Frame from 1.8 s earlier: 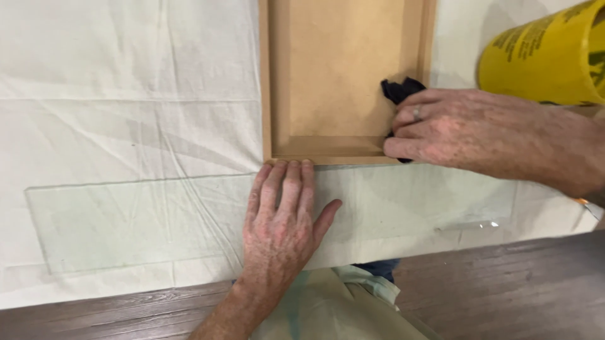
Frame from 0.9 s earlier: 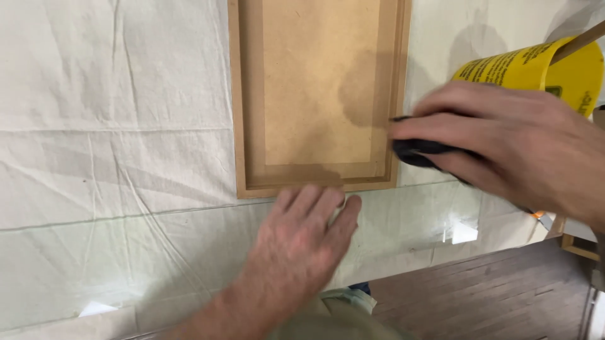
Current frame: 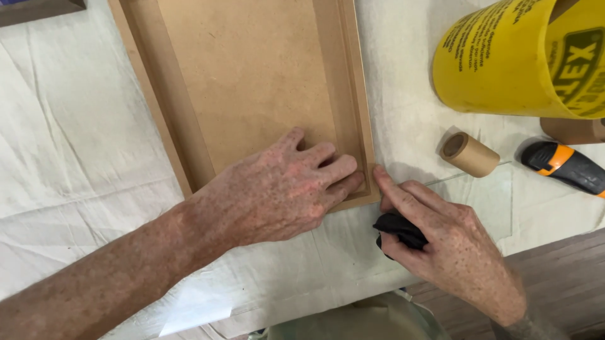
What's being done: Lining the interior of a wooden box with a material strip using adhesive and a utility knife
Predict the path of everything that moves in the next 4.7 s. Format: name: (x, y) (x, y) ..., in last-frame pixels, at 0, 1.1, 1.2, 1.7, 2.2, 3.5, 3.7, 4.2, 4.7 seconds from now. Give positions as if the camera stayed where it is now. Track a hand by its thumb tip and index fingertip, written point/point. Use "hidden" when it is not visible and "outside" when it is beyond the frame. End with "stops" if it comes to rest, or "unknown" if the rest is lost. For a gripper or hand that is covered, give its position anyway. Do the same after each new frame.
black cloth: (401, 232) (404, 236) (406, 236) (406, 238) (406, 239) (407, 241) (442, 234) (302, 160) (338, 177)
left hand: (328, 201)/(354, 173) (321, 191)/(362, 178) (323, 192)/(361, 178) (317, 198)/(359, 175) (314, 190)/(347, 171) (327, 231)/(357, 185) (354, 269)/(363, 200) (295, 178)/(320, 171) (328, 190)/(328, 192)
right hand: (387, 230)/(375, 169) (389, 240)/(377, 169) (393, 240)/(378, 169) (391, 244)/(377, 169) (392, 243)/(376, 167) (393, 244)/(381, 171) (447, 211)/(431, 197) (364, 222)/(381, 147) (355, 212)/(376, 143)

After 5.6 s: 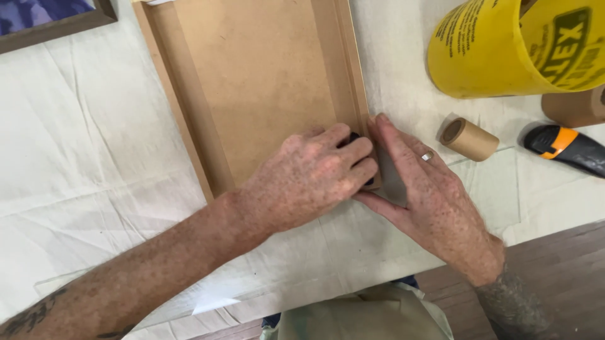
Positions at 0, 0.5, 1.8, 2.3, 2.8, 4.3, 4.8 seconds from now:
black cloth: (355, 151) (324, 151) (344, 133) (355, 160) (354, 166) (318, 201) (324, 170)
left hand: (355, 169)/(356, 166) (322, 158)/(322, 170) (348, 161)/(359, 151) (348, 168)/(353, 175) (354, 178)/(354, 177) (340, 183)/(328, 169) (212, 247)/(163, 210)
right hand: (359, 199)/(382, 121) (366, 199)/(394, 113) (373, 190)/(383, 116) (372, 193)/(378, 113) (368, 194)/(375, 119) (343, 204)/(360, 133) (372, 178)/(334, 143)

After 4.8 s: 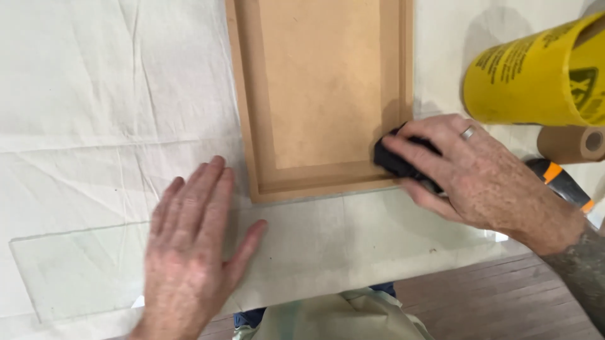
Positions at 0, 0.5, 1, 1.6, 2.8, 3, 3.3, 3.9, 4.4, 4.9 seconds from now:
shallow wooden box: (324, 80) (324, 80) (324, 80) (324, 80) (324, 80) (324, 80) (324, 80) (336, 95) hidden (342, 68)
black cloth: (402, 157) (378, 161) (276, 168) (284, 138) (315, 158) (425, 152) (481, 145) (479, 30) stops
left hand: (262, 220)/(228, 172) (267, 197)/(239, 179) (258, 192)/(235, 175) (263, 199)/(232, 168) (268, 215)/(229, 146) (277, 217)/(239, 147) (300, 202)/(267, 142) (363, 236)/(357, 215) (200, 179)/outside outside
right hand: (417, 177)/(393, 139) (401, 173)/(366, 163) (279, 179)/(257, 177) (282, 153)/(266, 141) (334, 196)/(303, 194) (430, 195)/(419, 178) (473, 155)/(482, 139) (302, 5)/outside outside (410, 231)/(371, 192)

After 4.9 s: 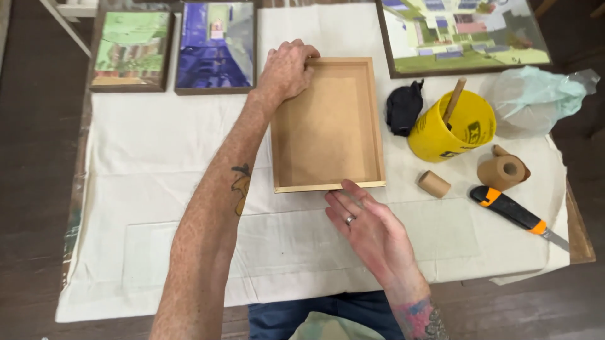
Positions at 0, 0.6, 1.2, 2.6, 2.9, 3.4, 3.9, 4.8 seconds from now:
shallow wooden box: (327, 124) (326, 118) (324, 122) (332, 129) (332, 129) (322, 133) stops
small roll of brown tape: (434, 184) (434, 184) (434, 184) (437, 239) (414, 231) (410, 235) (344, 247) (308, 179)
left hand: (307, 66)/(316, 54) (259, 72)/(263, 66) (280, 120)/(269, 98) (463, 263)/(482, 225) (387, 238)/(402, 195) (314, 196)/(315, 192) (344, 281)/(339, 228) (267, 183)/(263, 180)
right hand: (366, 200)/(344, 184) (389, 201)/(384, 183) (361, 204)/(366, 171) (464, 271)/(477, 230) (432, 259)/(444, 214) (421, 260)/(431, 217) (340, 275)/(343, 235) (296, 200)/(297, 160)

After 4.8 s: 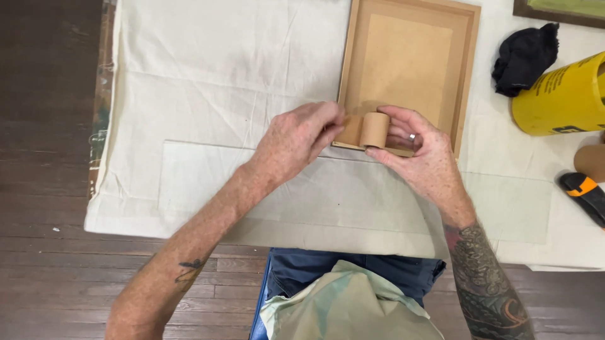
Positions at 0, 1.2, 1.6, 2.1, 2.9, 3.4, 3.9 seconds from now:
small roll of brown tape: (374, 130) (376, 133) (375, 132) (376, 132) (377, 132) (380, 132) (497, 151)
left hand: (340, 128)/(337, 123) (337, 144)/(333, 130) (335, 141)/(333, 128) (338, 140)/(334, 125) (334, 142)/(336, 134) (320, 138)/(329, 138) (341, 140)/(342, 135)
right hand: (367, 155)/(381, 106) (375, 156)/(384, 115) (373, 156)/(385, 116) (374, 156)/(384, 115) (374, 157)/(385, 117) (378, 157)/(385, 114) (479, 170)/(490, 133)

